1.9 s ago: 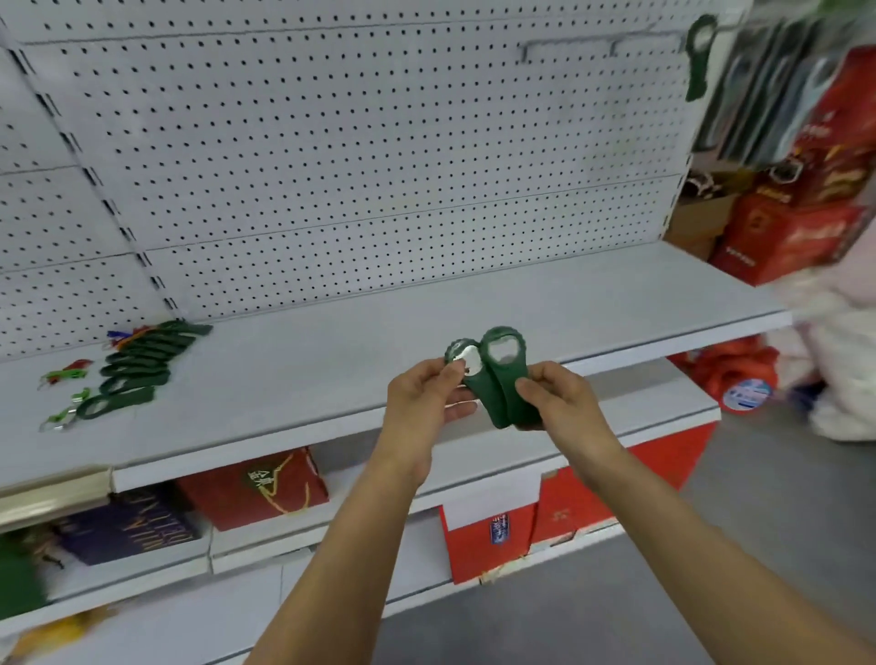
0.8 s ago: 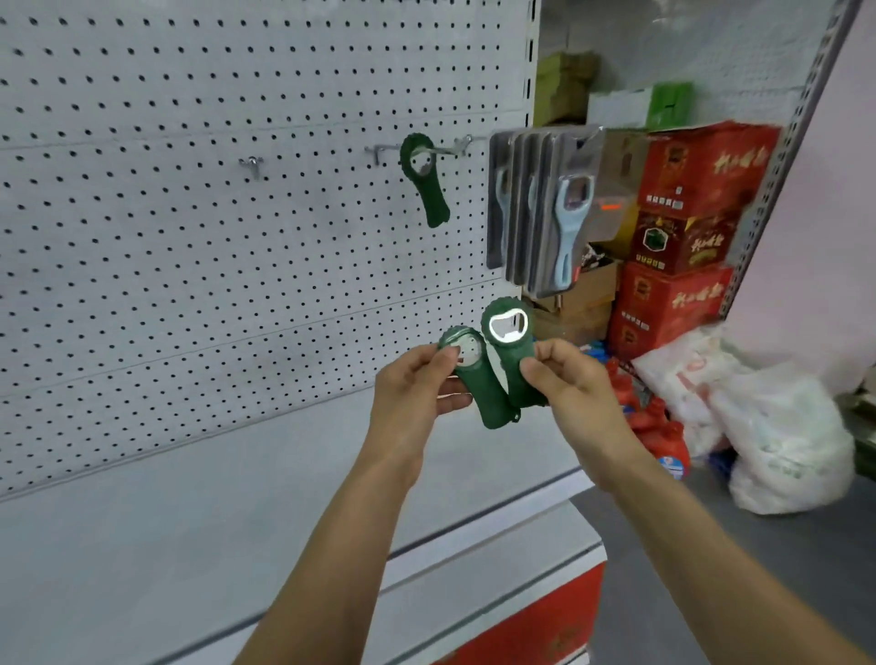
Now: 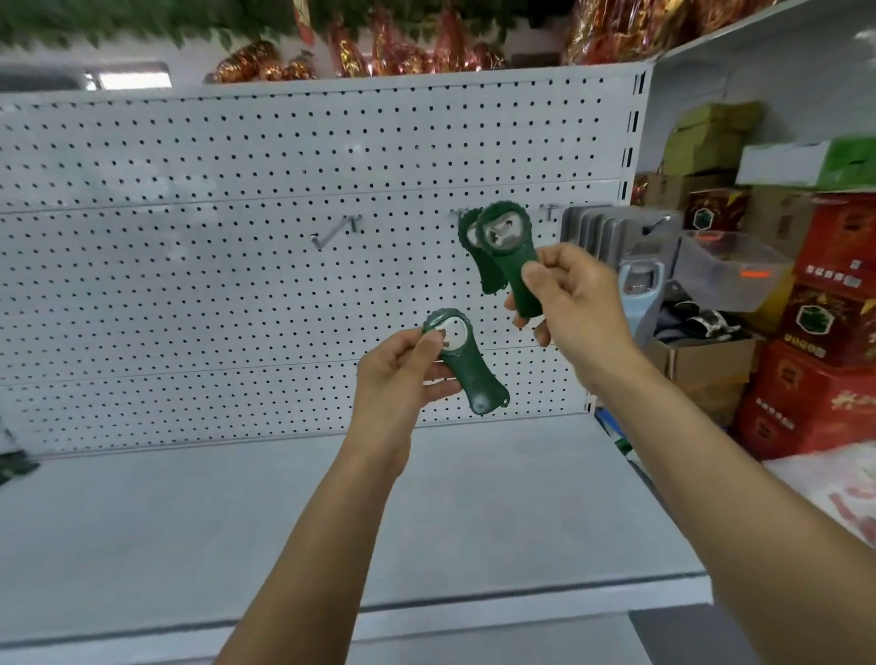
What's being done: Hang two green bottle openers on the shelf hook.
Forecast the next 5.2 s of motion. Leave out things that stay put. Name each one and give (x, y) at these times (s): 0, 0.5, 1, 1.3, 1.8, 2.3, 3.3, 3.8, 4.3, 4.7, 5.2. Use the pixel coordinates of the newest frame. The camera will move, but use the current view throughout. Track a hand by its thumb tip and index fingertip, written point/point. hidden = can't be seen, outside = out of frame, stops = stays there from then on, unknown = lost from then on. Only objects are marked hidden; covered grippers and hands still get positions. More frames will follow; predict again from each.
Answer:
green bottle opener: (513, 254) (491, 255) (483, 249) (483, 249) (483, 249) hidden hidden hidden hidden hidden hidden
green bottle opener: (465, 359) (446, 344) (448, 333) (460, 324) (513, 260) (493, 258) stops
left hand: (434, 338)/(448, 337) (414, 324)/(429, 323) (416, 317)/(430, 316) (433, 310)/(445, 311) (452, 366)/(455, 356) (448, 396)/(446, 381) outside/(323, 635) outside outside outside outside
right hand: (531, 264)/(524, 269) (510, 263)/(503, 269) (511, 274)/(510, 290) (486, 332)/(476, 344) (538, 277)/(526, 281) (519, 270)/(509, 277) (382, 661)/(372, 618) outside outside outside outside

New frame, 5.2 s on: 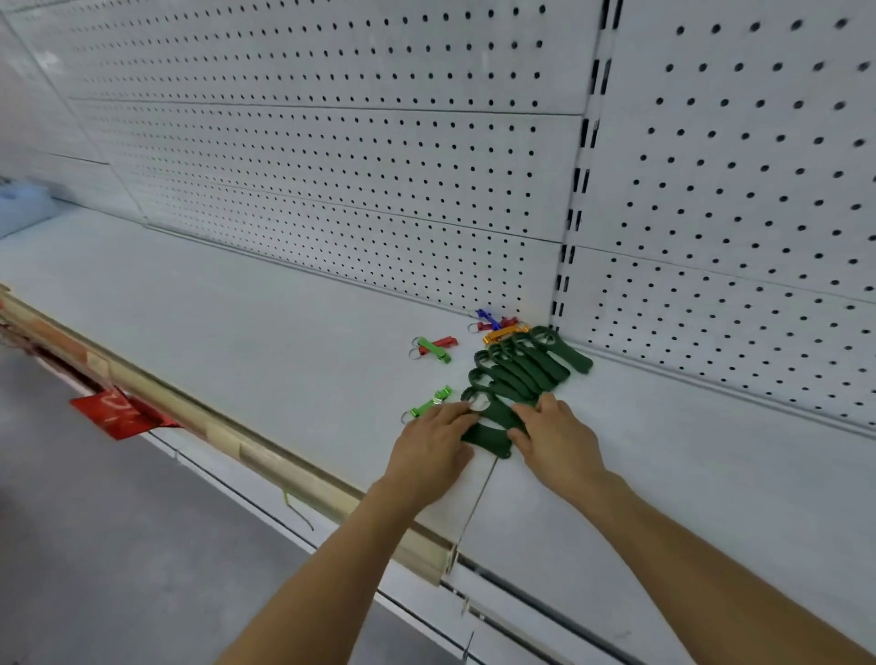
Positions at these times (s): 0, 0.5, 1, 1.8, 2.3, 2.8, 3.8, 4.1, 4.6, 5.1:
green bottle opener: (495, 409) (505, 419) (610, 465) hidden hidden hidden hidden hidden hidden hidden
green bottle opener: (483, 437) (482, 431) (531, 465) outside hidden hidden hidden hidden hidden hidden
left hand: (471, 441)/(480, 406) (453, 421)/(455, 423) (514, 453)/(510, 471) outside unknown
right hand: (511, 423)/(514, 403) (566, 515)/(552, 477) (622, 503)/(604, 513) unknown

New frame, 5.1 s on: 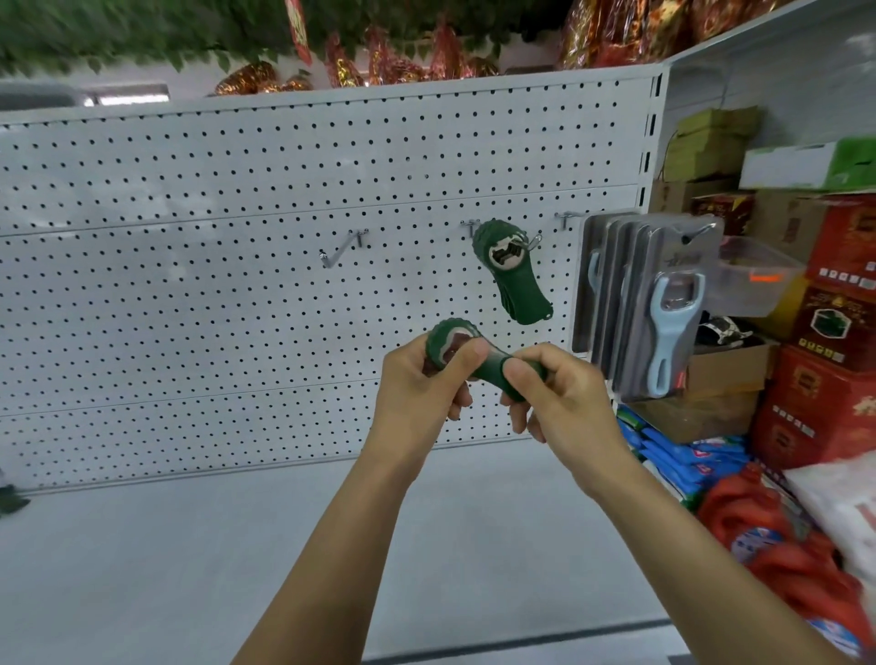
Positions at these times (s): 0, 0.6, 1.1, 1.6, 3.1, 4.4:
green bottle opener: (482, 358) (536, 271) (519, 274) stops
left hand: (481, 346)/(481, 354) (501, 401)/(496, 396) (498, 451)/(471, 403) outside/(376, 615) outside outside
right hand: (512, 362)/(503, 373) (566, 278)/(558, 293) (531, 381)/(527, 367) (447, 651)/(436, 598) outside outside

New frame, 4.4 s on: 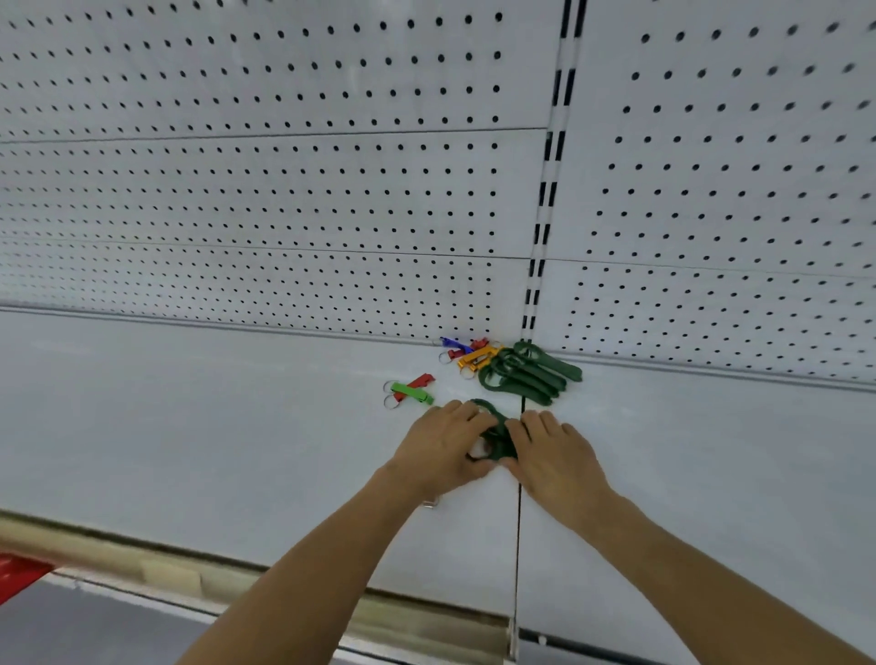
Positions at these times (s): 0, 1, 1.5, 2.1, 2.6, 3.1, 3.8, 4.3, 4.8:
green bottle opener: (501, 428) (644, 515) outside hidden hidden hidden hidden hidden hidden
green bottle opener: (489, 446) (612, 476) outside hidden hidden hidden hidden hidden hidden
left hand: (496, 458)/(497, 422) (625, 480)/(631, 470) outside unknown
right hand: (514, 477)/(527, 446) (645, 512)/(637, 507) outside unknown

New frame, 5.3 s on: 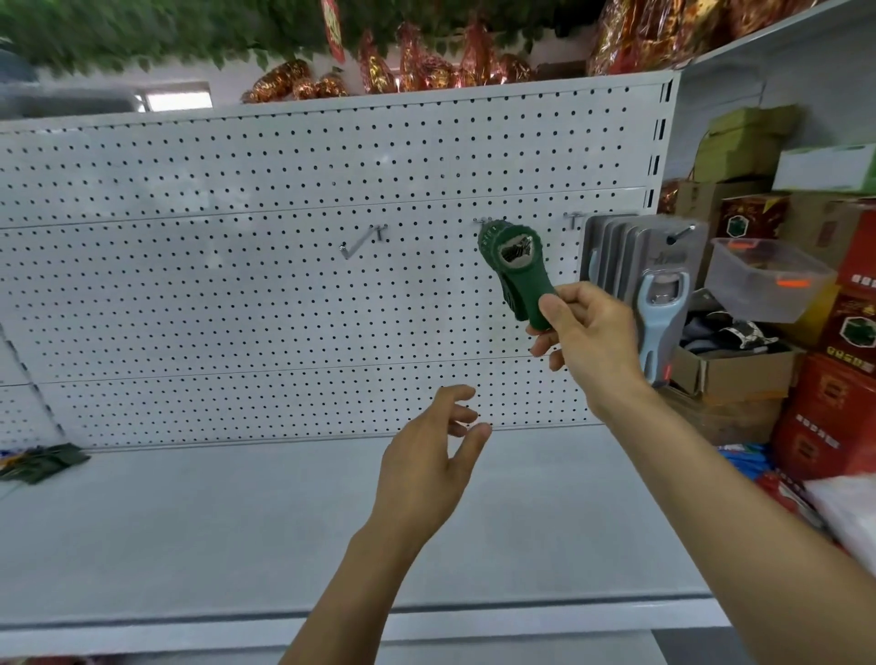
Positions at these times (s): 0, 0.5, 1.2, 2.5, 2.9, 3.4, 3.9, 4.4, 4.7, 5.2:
green bottle opener: hidden hidden hidden hidden hidden outside outside outside (45, 577) (192, 630)
bunch of green bottle openers: hidden hidden hidden (28, 470) (28, 470) outside stops
left hand: (489, 421)/(478, 389) (483, 469)/(461, 421) outside/(286, 632) outside outside outside outside outside (46, 589)/(66, 564) (196, 642)/(213, 612)
right hand: (549, 299)/(541, 305) (522, 428)/(526, 399) outside/(341, 624) (0, 478)/(18, 467) (41, 469)/(62, 450) (15, 487)/(27, 480) outside outside (60, 596)/(58, 593) outside

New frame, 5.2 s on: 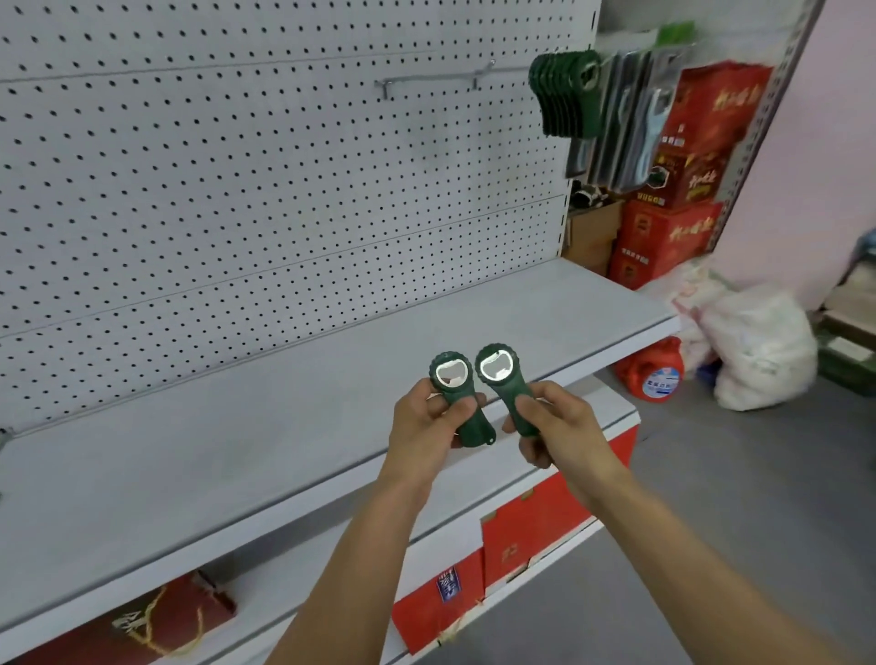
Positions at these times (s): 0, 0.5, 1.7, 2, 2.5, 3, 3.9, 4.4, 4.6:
green bottle opener: (508, 385) (573, 245) (603, 85) (603, 90) (607, 89) hidden hidden hidden hidden
green bottle opener: (461, 396) (533, 274) (537, 183) (541, 177) (563, 174) (617, 72) (603, 91) hidden hidden
left hand: (470, 401)/(465, 384) (535, 275)/(534, 264) (543, 182)/(541, 168) (546, 178)/(546, 162) (574, 174)/(569, 170) (587, 224)/(577, 212) (574, 345)/(545, 334) (420, 511)/(373, 493) (263, 617)/(217, 594)
right hand: (521, 397)/(509, 399) (576, 268)/(570, 270) (596, 110)/(587, 106) (594, 117)/(589, 119) (584, 195)/(577, 201) (627, 104)/(625, 103) (579, 336)/(562, 324) (428, 487)/(405, 462) (279, 581)/(263, 552)

